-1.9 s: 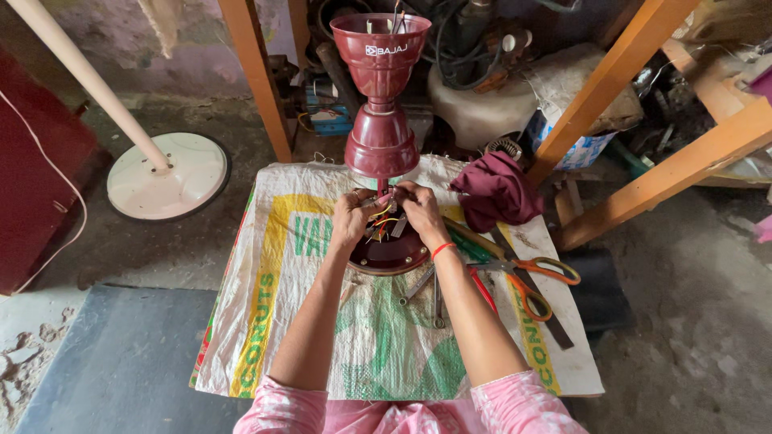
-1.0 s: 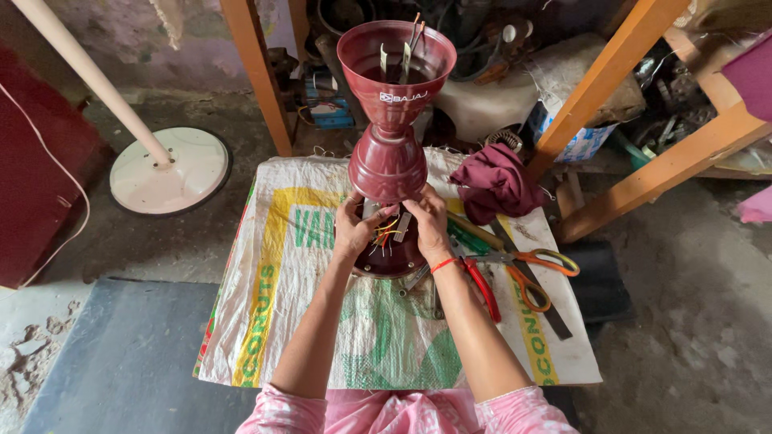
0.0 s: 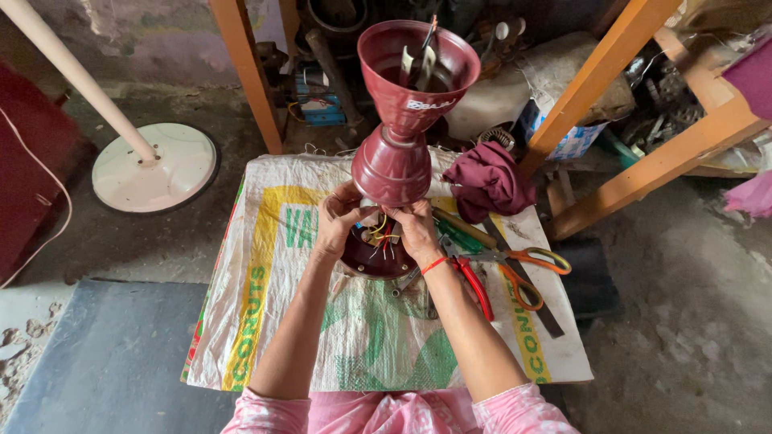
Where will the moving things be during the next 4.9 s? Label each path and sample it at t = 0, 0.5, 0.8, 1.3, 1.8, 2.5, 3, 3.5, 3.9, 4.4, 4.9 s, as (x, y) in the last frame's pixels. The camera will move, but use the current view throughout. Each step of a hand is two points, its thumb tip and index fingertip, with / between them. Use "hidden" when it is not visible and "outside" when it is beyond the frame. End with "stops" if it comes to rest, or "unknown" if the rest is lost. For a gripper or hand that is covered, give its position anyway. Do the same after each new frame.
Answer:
left hand: (371, 209)/(369, 184) (359, 198)/(361, 201) (370, 208)/(371, 203) (372, 207)/(373, 203) (370, 209)/(372, 210) (360, 198)/(364, 193) (372, 176)/(370, 169) (374, 193)/(374, 193) (389, 216)/(386, 192) (386, 213)/(381, 186) (386, 209)/(384, 197)
right hand: (384, 207)/(387, 194) (384, 209)/(389, 196) (386, 207)/(388, 197) (385, 207)/(386, 197) (386, 208)/(387, 201) (403, 218)/(406, 198) (399, 216)/(401, 197) (407, 196)/(408, 189) (400, 201)/(399, 195) (401, 199)/(399, 192) (396, 204)/(402, 205)

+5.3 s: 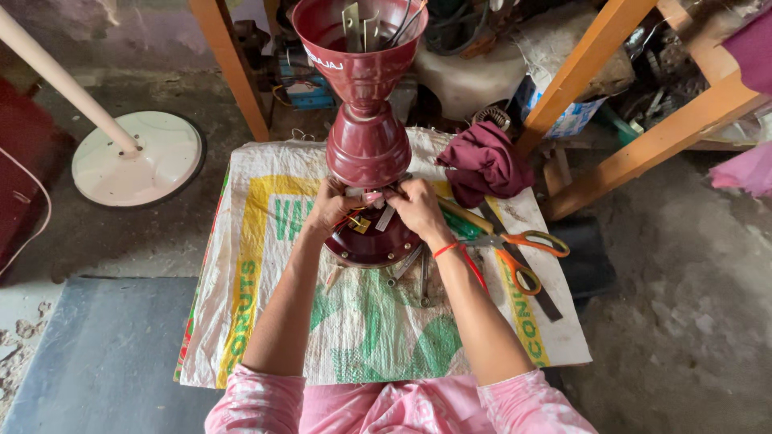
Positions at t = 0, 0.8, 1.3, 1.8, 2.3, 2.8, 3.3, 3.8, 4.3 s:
right hand: (388, 194)/(392, 198) (397, 203)/(397, 203) (394, 208)/(404, 211) (394, 206)/(399, 207) (400, 204)/(407, 210) (388, 186)/(404, 195) (383, 187)/(405, 195) (383, 181)/(385, 176) (391, 205)/(394, 206)

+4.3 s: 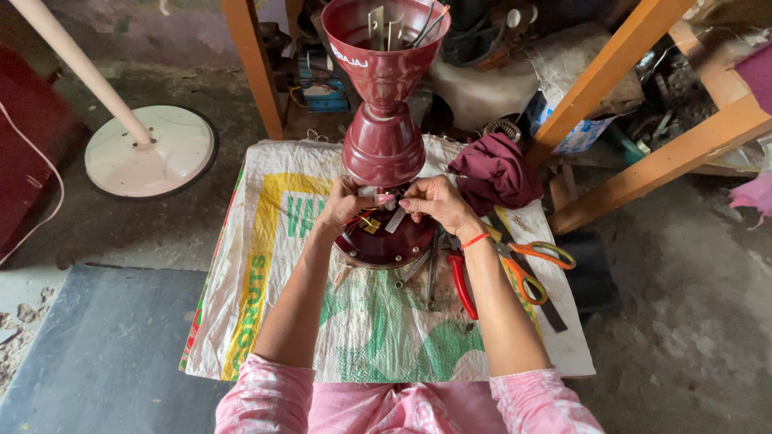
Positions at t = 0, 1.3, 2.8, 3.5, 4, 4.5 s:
maroon Bajaj ceiling fan motor with downrod and canopies: (384, 148) (400, 154) (394, 160) (387, 157) stops
left hand: (385, 203)/(385, 183) (395, 224)/(388, 222) (397, 216)/(404, 203) stops
right hand: (404, 206)/(406, 207) (418, 207)/(418, 200) (419, 209)/(416, 217) (416, 214)/(418, 214) (426, 211)/(426, 208) (412, 211)/(411, 212)

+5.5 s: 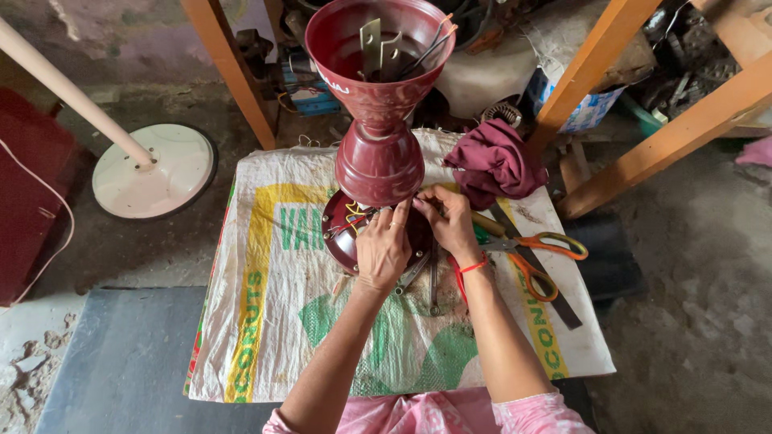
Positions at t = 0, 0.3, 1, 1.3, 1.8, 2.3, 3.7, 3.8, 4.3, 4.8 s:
left hand: (402, 229)/(403, 191) (402, 219)/(404, 190) (400, 218)/(402, 198) (399, 217)/(400, 193) (401, 225)/(401, 195) (403, 255)/(405, 231) (363, 243)/(365, 236) (367, 246)/(368, 238) (372, 247)/(376, 239) (374, 248)/(379, 242)
right hand: (417, 200)/(420, 198) (421, 204)/(421, 201) (423, 204)/(419, 196) (416, 203)/(413, 199) (417, 196)/(411, 207) (426, 192)/(419, 205) (415, 195)/(418, 199) (417, 195)/(420, 204) (367, 249)/(387, 225) (367, 254)/(377, 237)

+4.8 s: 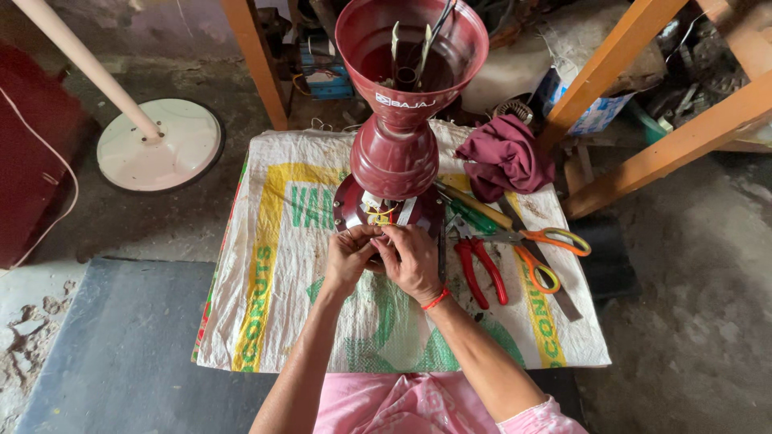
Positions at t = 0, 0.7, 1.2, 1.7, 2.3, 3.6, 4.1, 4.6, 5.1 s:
left hand: (379, 237)/(383, 232) (376, 244)/(383, 209) (369, 225)/(357, 231) (389, 226)/(398, 205) (387, 220)/(392, 210) (387, 223)/(397, 210) (387, 220)/(390, 210) stops
right hand: (374, 241)/(384, 224) (414, 220)/(414, 216) (418, 219)/(417, 216) (413, 217)/(412, 212) (414, 211)/(412, 210) (410, 211)/(412, 214) (405, 217)/(406, 224) (411, 220)/(414, 212) (409, 223)/(406, 215)

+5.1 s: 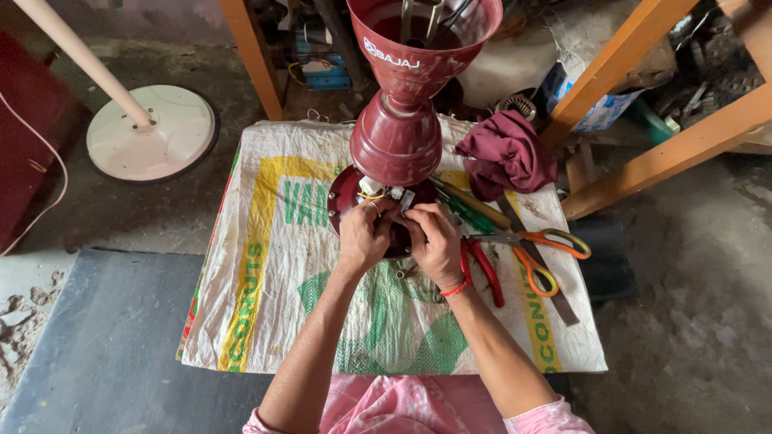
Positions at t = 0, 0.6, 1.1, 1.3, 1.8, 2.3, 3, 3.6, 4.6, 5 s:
right hand: (413, 220)/(410, 211) (408, 215)/(412, 227) (422, 216)/(422, 206) (415, 222)/(415, 214) (414, 220)/(414, 213) (415, 220)/(413, 215) (418, 218)/(411, 212) (413, 219)/(409, 209) (418, 207)/(419, 217) (420, 217)/(407, 208)

